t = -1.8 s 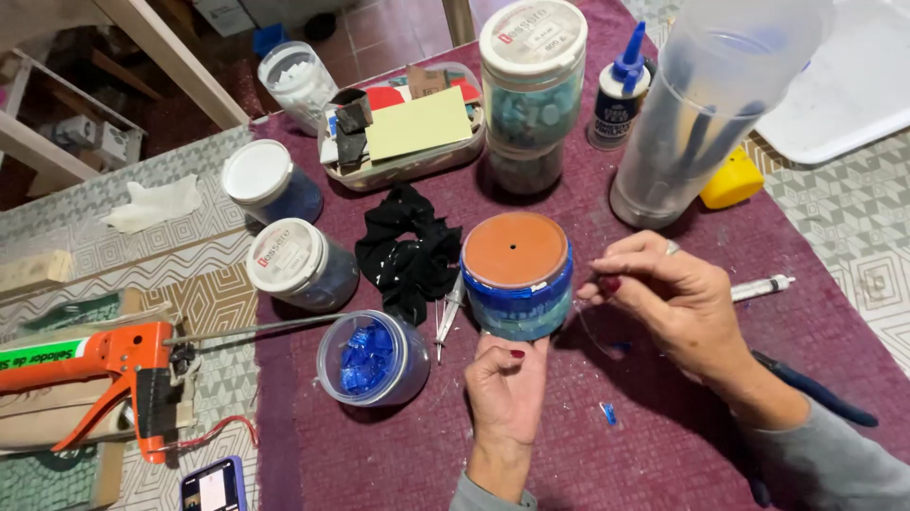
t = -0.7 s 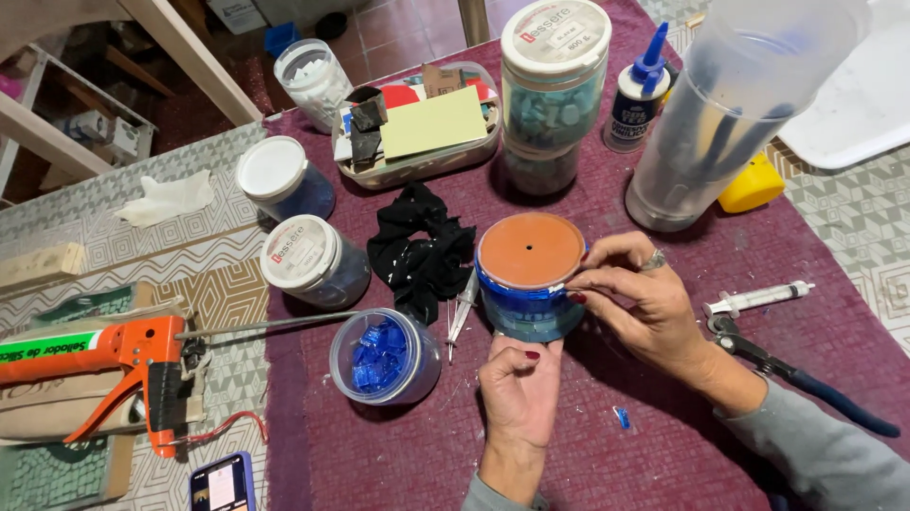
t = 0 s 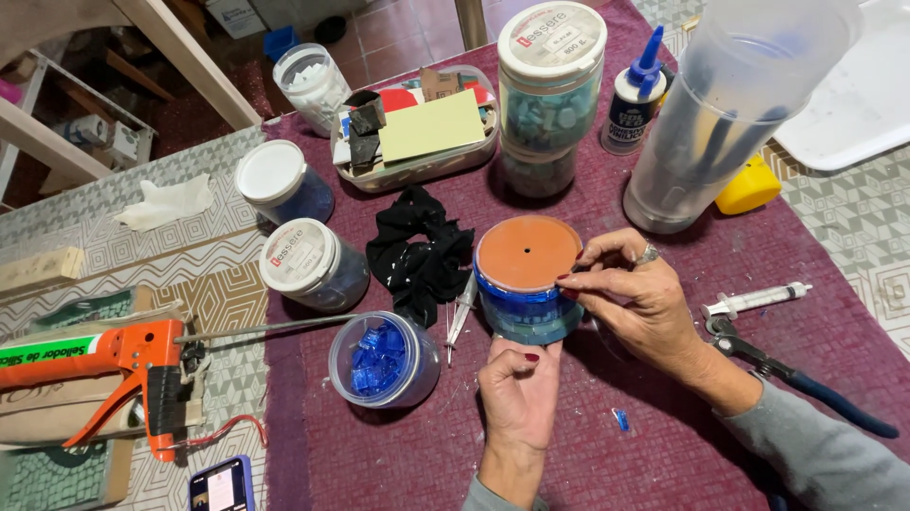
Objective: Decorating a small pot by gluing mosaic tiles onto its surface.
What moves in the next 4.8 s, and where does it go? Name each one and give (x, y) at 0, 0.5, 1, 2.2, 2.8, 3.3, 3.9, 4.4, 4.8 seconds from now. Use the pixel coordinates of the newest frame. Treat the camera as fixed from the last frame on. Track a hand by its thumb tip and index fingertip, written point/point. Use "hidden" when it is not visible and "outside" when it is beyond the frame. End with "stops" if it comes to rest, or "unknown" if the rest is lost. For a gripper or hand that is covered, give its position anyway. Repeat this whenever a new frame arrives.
terracotta pot with blue mosaic tiles: (528, 278) (529, 280) (532, 279) (533, 278) (537, 288) (575, 291) (614, 270) (586, 270) (587, 272)
left hand: (531, 362)/(514, 360) (533, 367)/(520, 344) (534, 366)/(520, 358) (530, 363)/(514, 363) (473, 331)/(511, 294) (471, 324)/(532, 275) (486, 274)/(574, 252) (464, 298)/(539, 262) (465, 292)/(497, 279)
right hand: (574, 298)/(563, 285) (568, 299)/(561, 287) (572, 301)/(561, 278) (589, 317)/(573, 304) (688, 284)/(666, 267) (680, 303)/(658, 278) (695, 284)/(665, 268) (665, 288)/(648, 262) (658, 302)/(638, 273)

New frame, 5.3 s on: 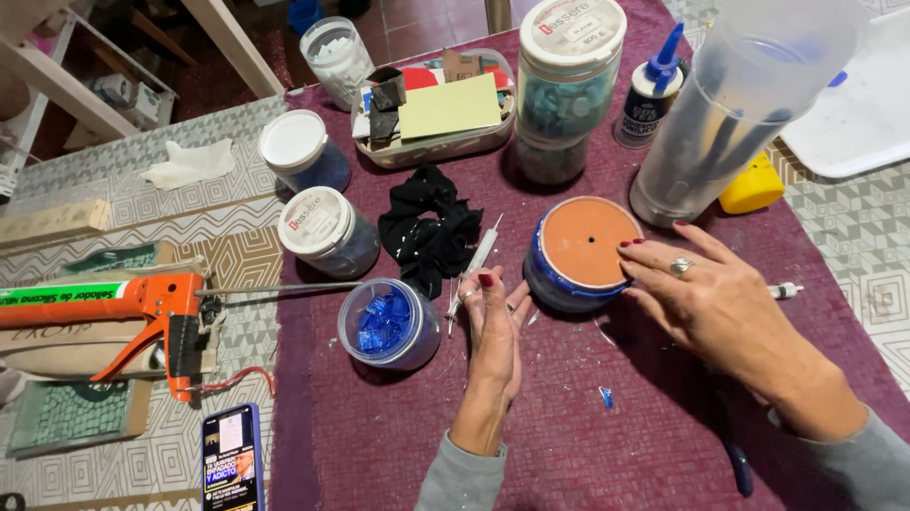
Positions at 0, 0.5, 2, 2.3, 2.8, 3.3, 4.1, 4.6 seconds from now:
tile nippers with blue handles: (732, 440) (732, 440) (732, 440) (732, 440) (732, 440) (732, 440) (744, 370) (637, 398)
clear plastic syringe: (481, 257) (481, 257) (482, 319) (485, 313) (494, 301) stops
blue glass tile: hidden hidden hidden hidden hidden hidden (560, 339) (513, 339)
left hand: (481, 287)/(491, 267) (490, 298)/(502, 271) (506, 305)/(506, 269) (509, 307)/(511, 273) (489, 361)/(482, 315) (396, 314)/(374, 312) (551, 355)/(554, 338) (517, 359)/(500, 330)
right hand: (635, 296)/(627, 267) (537, 247)/(519, 234) (510, 277)/(521, 284) (461, 236)/(464, 236) (678, 396)/(633, 355) (700, 390)/(682, 335) (777, 438)/(824, 351) (650, 455)/(635, 416)

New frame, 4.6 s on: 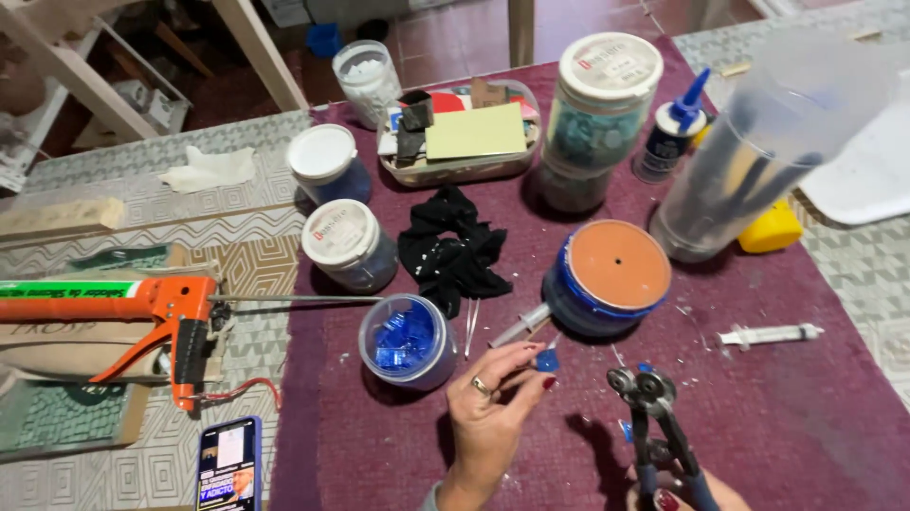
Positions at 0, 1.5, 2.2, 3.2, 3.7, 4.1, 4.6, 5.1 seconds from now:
tile nippers with blue handles: (658, 433) (572, 409) (585, 438) (585, 425) (587, 430) (584, 419) (586, 421) (664, 408)
blue glass tile: (547, 361) (530, 356) (541, 378) (543, 376) (543, 375) (540, 366) (551, 362) (528, 360)
left hand: (550, 382)/(536, 350) (535, 370)/(487, 318) (554, 404)/(550, 361) (557, 400)/(553, 362) (554, 397)/(549, 359) (549, 387)/(550, 350) (530, 355)/(544, 347) (543, 371)/(542, 342)
right hand: (663, 496)/(646, 454) (612, 497)/(573, 469) (592, 458)/(578, 504) outside/(572, 497) (601, 499)/(582, 474) outside/(578, 489) outside/(569, 510) outside/(647, 472)

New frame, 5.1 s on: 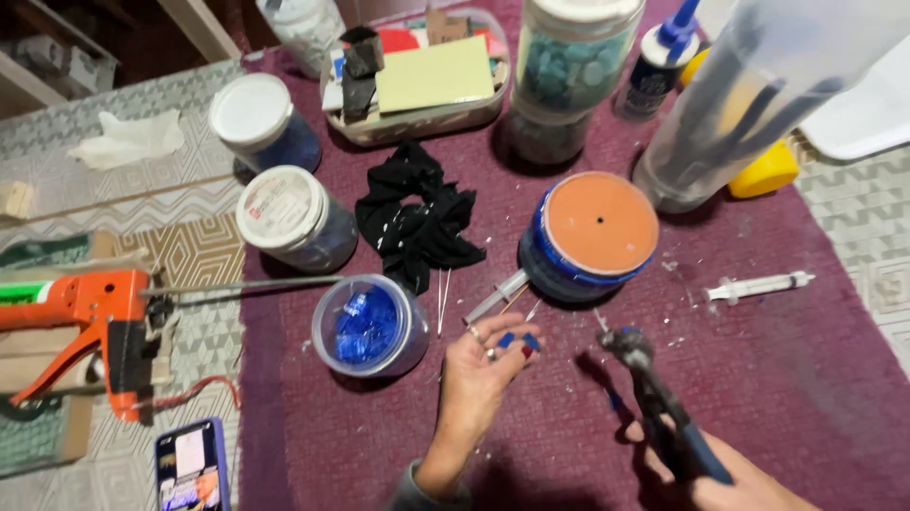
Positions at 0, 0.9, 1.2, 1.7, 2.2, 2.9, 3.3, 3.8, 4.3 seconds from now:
tile nippers with blue handles: (658, 400) (659, 382) (660, 377) (656, 375) (657, 376) (687, 387) (668, 391) (613, 388) (602, 389)
blue glass tile: (506, 341) (508, 334) (509, 331) (515, 325) (534, 336) (539, 343) (542, 347) (530, 337) (524, 339)
blue glass tile fragment: (532, 342) (570, 360) (585, 367) stops
left hand: (523, 352)/(521, 319) (548, 368)/(545, 361) (512, 353)/(519, 318) (503, 353)/(492, 296) (532, 353)/(535, 319) (532, 379)/(563, 352) (536, 356)/(544, 341) (518, 349)/(524, 335) (520, 350)/(518, 339)
right hand: (691, 493)/(636, 443) (689, 460)/(686, 384) (694, 459)/(684, 384) (693, 457)/(681, 380) (693, 458)/(685, 379) (733, 473)/(706, 392) (696, 482)/(648, 438) (639, 486)/(595, 450) (627, 478)/(586, 443)

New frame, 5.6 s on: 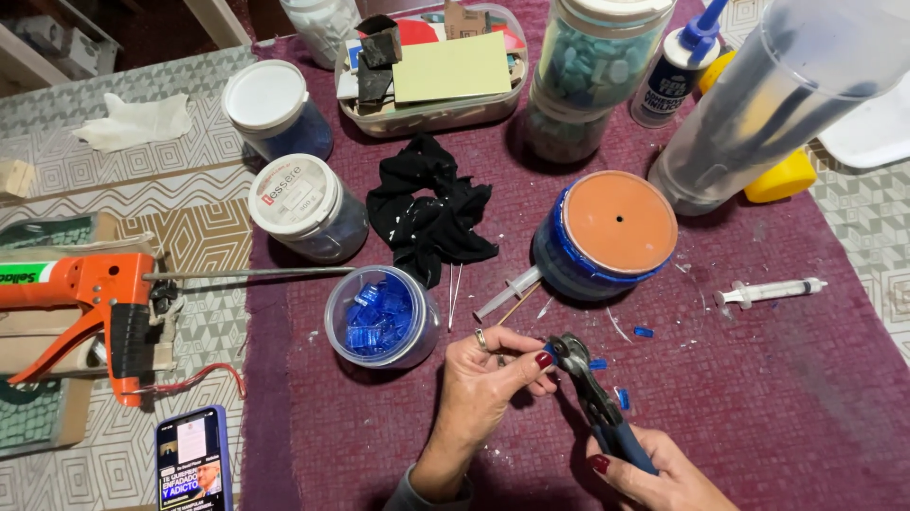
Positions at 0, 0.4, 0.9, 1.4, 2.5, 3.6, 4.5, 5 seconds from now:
left hand: (541, 363)/(540, 353) (543, 365)/(539, 352) (540, 364)/(537, 333) (555, 367)/(551, 340) (556, 365)/(551, 339) (555, 360)/(552, 338) (554, 364)/(554, 342) (558, 367)/(559, 344)
right hand: (601, 468)/(600, 474) (611, 475)/(565, 463) (611, 482)/(569, 457) (600, 489)/(569, 463) (615, 483)/(565, 457) (612, 478)/(571, 461) (612, 461)/(583, 470) (623, 462)/(573, 462)

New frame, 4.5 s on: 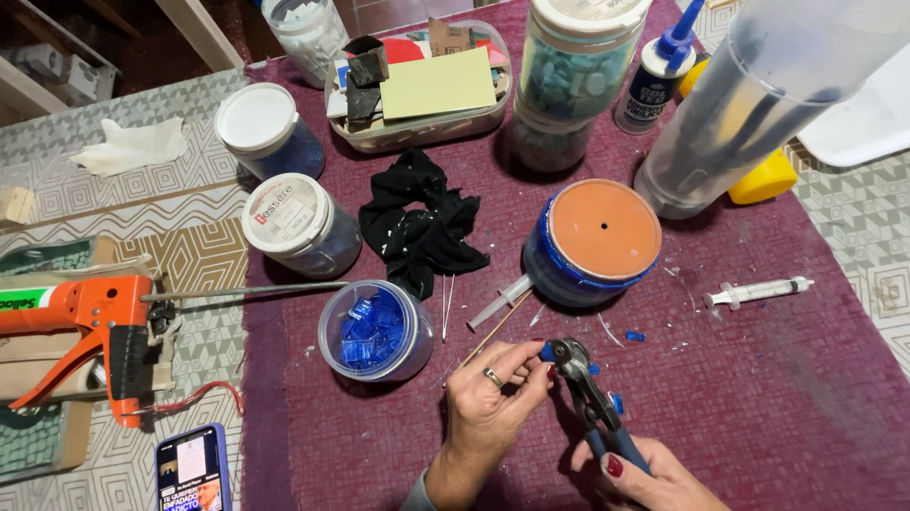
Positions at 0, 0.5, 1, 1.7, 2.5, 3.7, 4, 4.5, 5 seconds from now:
left hand: (545, 370)/(543, 348) (548, 372)/(547, 349) (529, 371)/(533, 351) (518, 351)/(520, 345) (533, 371)/(533, 335) (535, 367)/(538, 351) (534, 377)/(532, 353) (530, 375)/(528, 356) (530, 369)/(528, 356)
right hand: (608, 464)/(580, 475) (618, 465)/(570, 467) (627, 458)/(590, 464) (622, 451)/(588, 453) (616, 464)/(582, 456) (612, 473)/(584, 459) (612, 480)/(578, 461) (608, 489)/(563, 467) (597, 497)/(561, 476)

